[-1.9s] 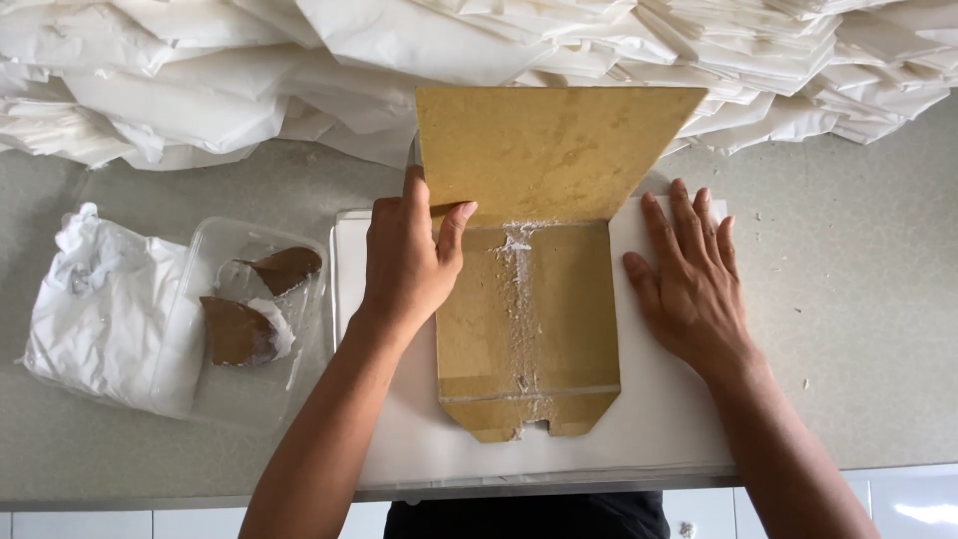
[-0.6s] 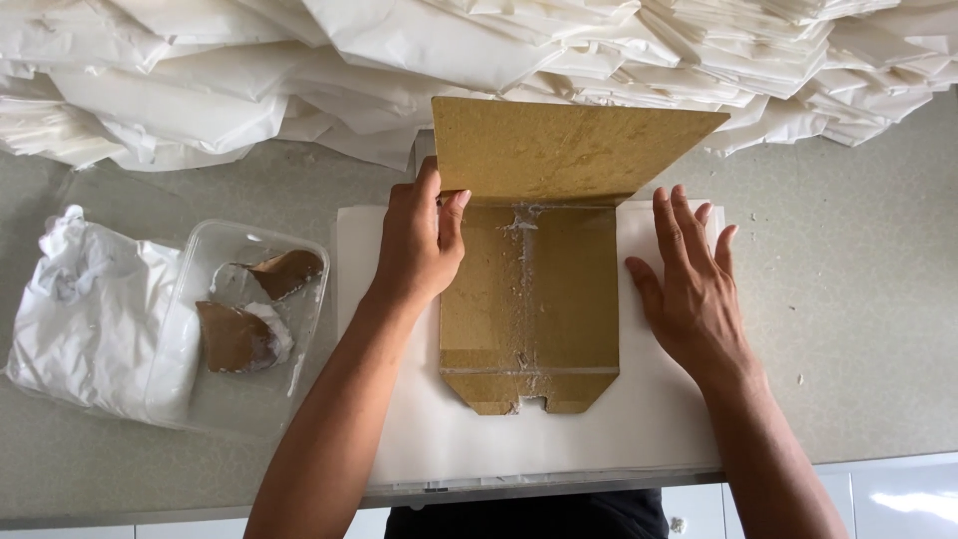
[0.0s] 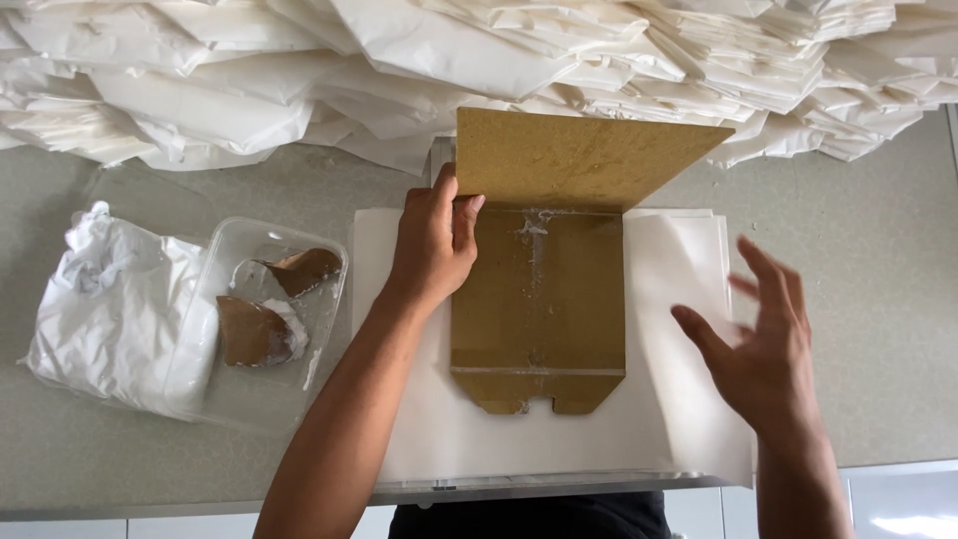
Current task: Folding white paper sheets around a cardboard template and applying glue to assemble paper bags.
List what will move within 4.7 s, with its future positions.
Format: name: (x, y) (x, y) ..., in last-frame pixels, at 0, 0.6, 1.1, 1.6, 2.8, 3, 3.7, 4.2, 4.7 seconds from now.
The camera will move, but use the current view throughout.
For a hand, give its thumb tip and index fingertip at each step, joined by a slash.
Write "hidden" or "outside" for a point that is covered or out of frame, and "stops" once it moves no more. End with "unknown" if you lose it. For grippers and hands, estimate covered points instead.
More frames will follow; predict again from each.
brown hinged cardboard template: (540, 240) (542, 238) (540, 233) (542, 232) (537, 212) stops
left hand: (474, 202)/(466, 185) (469, 197)/(457, 207) (470, 196)/(453, 206) (471, 197)/(460, 207) (479, 197)/(465, 182) (484, 200)/(436, 181) (558, 270)/(551, 274) stops
right hand: (677, 314)/(744, 238) (713, 336)/(719, 343) (705, 341)/(709, 356) (671, 351)/(679, 367) (521, 338)/(540, 358) (522, 351)/(535, 361) (602, 320)/(611, 308) (621, 228)/(630, 233) (624, 362)/(632, 362)

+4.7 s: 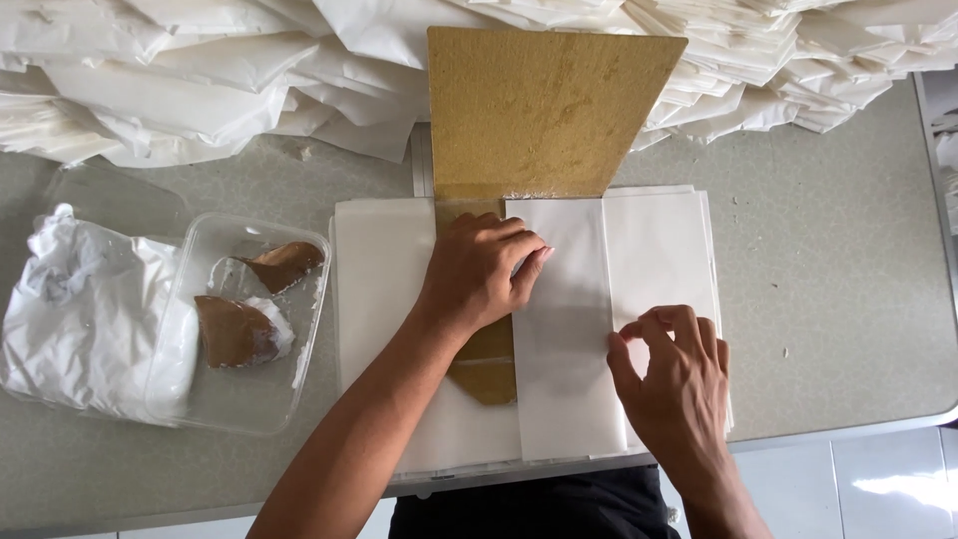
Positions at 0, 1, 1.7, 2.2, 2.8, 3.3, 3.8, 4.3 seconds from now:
left hand: (542, 247)/(533, 255) (542, 254)/(539, 259) (541, 250)/(532, 264) (545, 253)/(531, 267) (541, 244)/(532, 256) (546, 250)/(537, 261) (530, 247)/(533, 249) (442, 255)/(401, 189)
right hand: (615, 342)/(623, 341) (617, 337)/(627, 341) (616, 331)/(624, 336) (602, 210)/(613, 216) (619, 350)/(625, 351) (605, 207)/(613, 210) (586, 210)/(591, 193) (589, 206)/(591, 191)

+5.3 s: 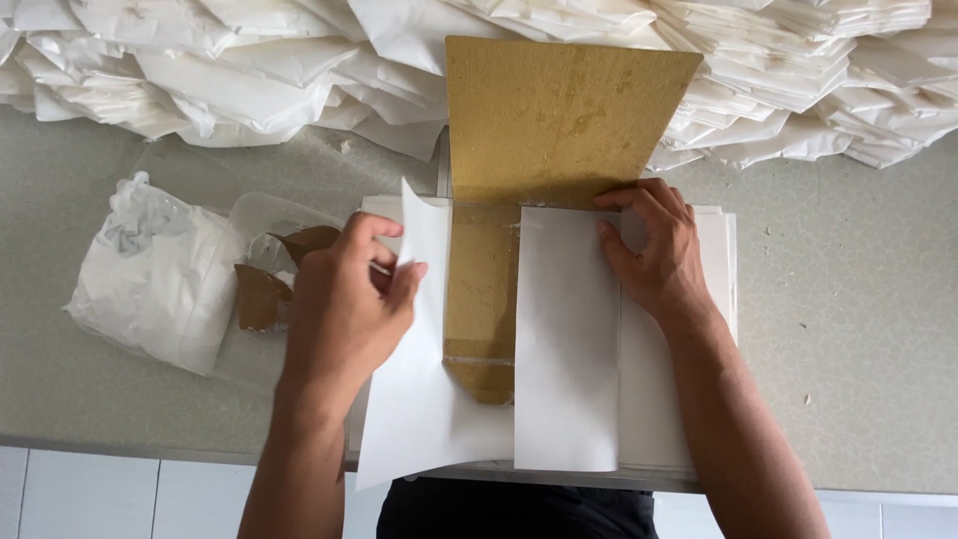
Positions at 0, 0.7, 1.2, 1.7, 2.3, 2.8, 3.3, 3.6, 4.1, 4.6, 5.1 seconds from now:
white paper sheet: (521, 338) (548, 345) (548, 338) (532, 330) (525, 330) (523, 334) (523, 336) (522, 337) (524, 338) (535, 336) (540, 339)
left hand: (420, 266)/(400, 238) (537, 300)/(539, 282) (543, 276)/(546, 265) (413, 258)/(401, 240) (393, 255)/(382, 239) (402, 259)/(393, 241) (384, 261)/(375, 243) (381, 262)/(371, 244) (380, 259)/(369, 240) (489, 275)/(477, 259) (536, 286)/(539, 280)
right hand: (606, 229)/(602, 204) (587, 230)/(601, 215) (558, 234)/(613, 210) (558, 234)/(612, 212) (577, 217)/(611, 208) (629, 199)/(615, 198) (631, 198)/(618, 202) (631, 197)/(619, 203) (624, 203)/(620, 204) (582, 229)/(608, 193) (579, 224)/(597, 203)

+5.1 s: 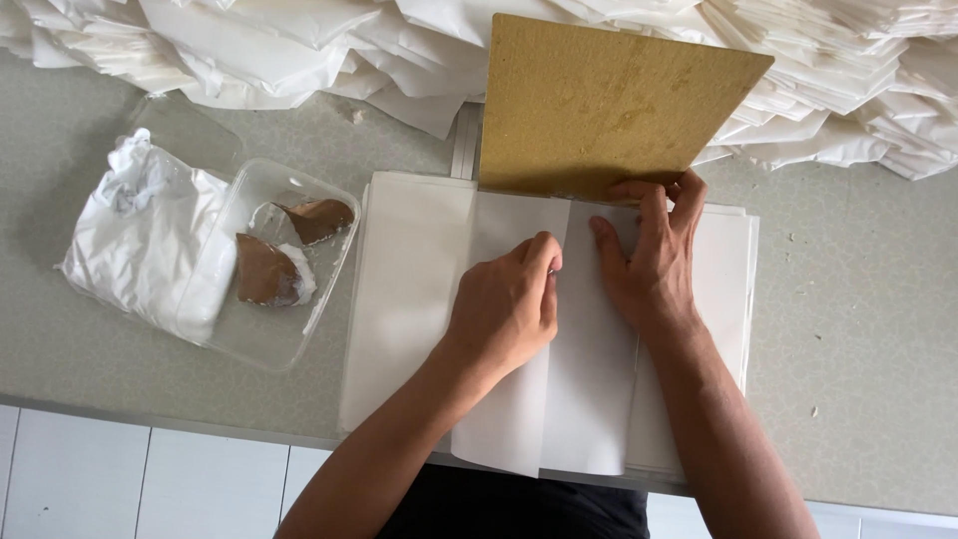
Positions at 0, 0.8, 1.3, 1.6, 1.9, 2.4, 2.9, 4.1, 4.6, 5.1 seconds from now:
left hand: (549, 277)/(553, 272) (532, 324)/(562, 311) (543, 340)/(555, 287) (474, 273)/(475, 252) (462, 238)/(461, 242) (468, 196)/(461, 202) (463, 226)/(457, 229) (468, 221)/(461, 218) (454, 320)/(451, 319) (465, 249)/(461, 252)
right hand: (598, 216)/(619, 195) (569, 231)/(615, 197) (562, 234)/(614, 198) stops

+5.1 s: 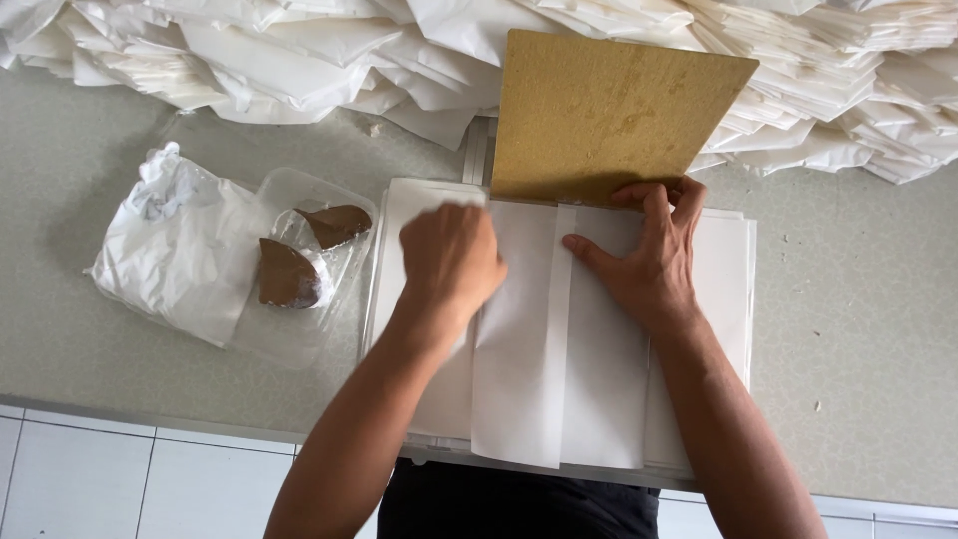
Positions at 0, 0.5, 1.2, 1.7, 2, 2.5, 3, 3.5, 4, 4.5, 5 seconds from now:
white paper sheet: (563, 332) (565, 334) (568, 330) (566, 328) (568, 325) (570, 325) (568, 326) (564, 324) (564, 319) (561, 314) (546, 300)
left hand: (474, 251)/(471, 255) (466, 334)/(459, 331) (473, 329)/(464, 323) (479, 266)/(471, 268) (484, 225)/(480, 228) (475, 291)/(466, 293) (489, 201)/(475, 200) (520, 172)/(489, 146) (513, 183)/(472, 177) (529, 182)/(504, 202) (533, 174)/(534, 202)
right hand: (568, 240)/(620, 202) (568, 242)/(622, 202) (570, 239)/(626, 199) (571, 240)/(627, 200) (575, 235)/(633, 199) (576, 234)/(632, 198) (581, 228)/(630, 198) (578, 228)/(598, 190) (590, 225)/(626, 189) (565, 254)/(578, 260) (512, 299)/(515, 265)

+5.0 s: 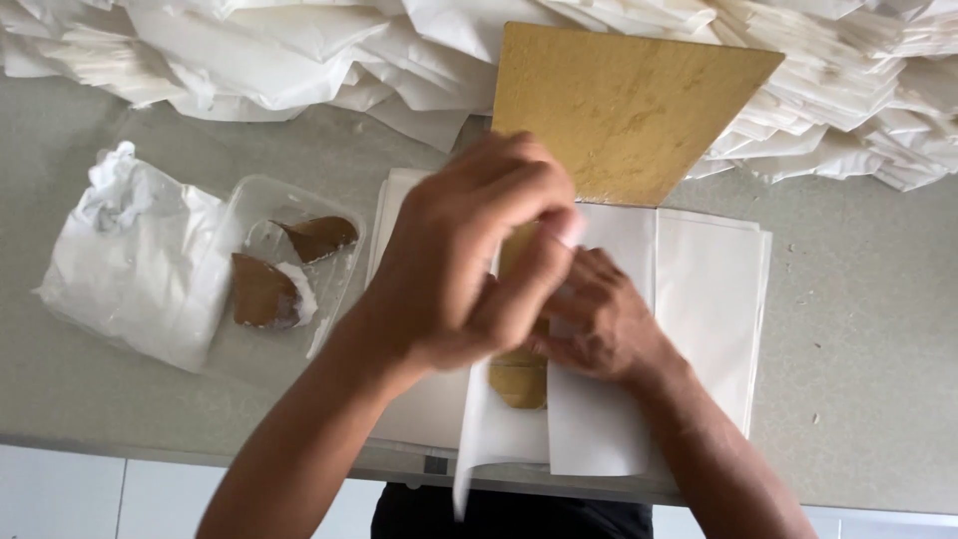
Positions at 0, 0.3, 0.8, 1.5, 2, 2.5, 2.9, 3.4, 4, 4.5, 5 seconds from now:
white paper sheet: (561, 338) (553, 339) (552, 341) (572, 352) (580, 336) (566, 331) (551, 329) (553, 331) (556, 330) (552, 332) (527, 343)
left hand: (565, 226)/(557, 247) (566, 279)/(520, 233) (448, 252)/(435, 168) (539, 191)/(508, 144) (525, 188)/(495, 150) (523, 194)/(494, 155) (522, 193)/(494, 155) (504, 194)/(491, 160) (510, 198)/(492, 159) (512, 197)/(492, 159) (514, 196)/(496, 151)
right hand: (515, 322)/(519, 285) (498, 349)/(514, 316) (502, 341)/(560, 335) (729, 342)/(688, 329) (868, 266)/(738, 258) (808, 198)/(827, 195) (717, 199)/(738, 197) (672, 240)/(670, 254) (569, 277)/(576, 245) (560, 274)/(572, 236) (461, 274)/(460, 255)

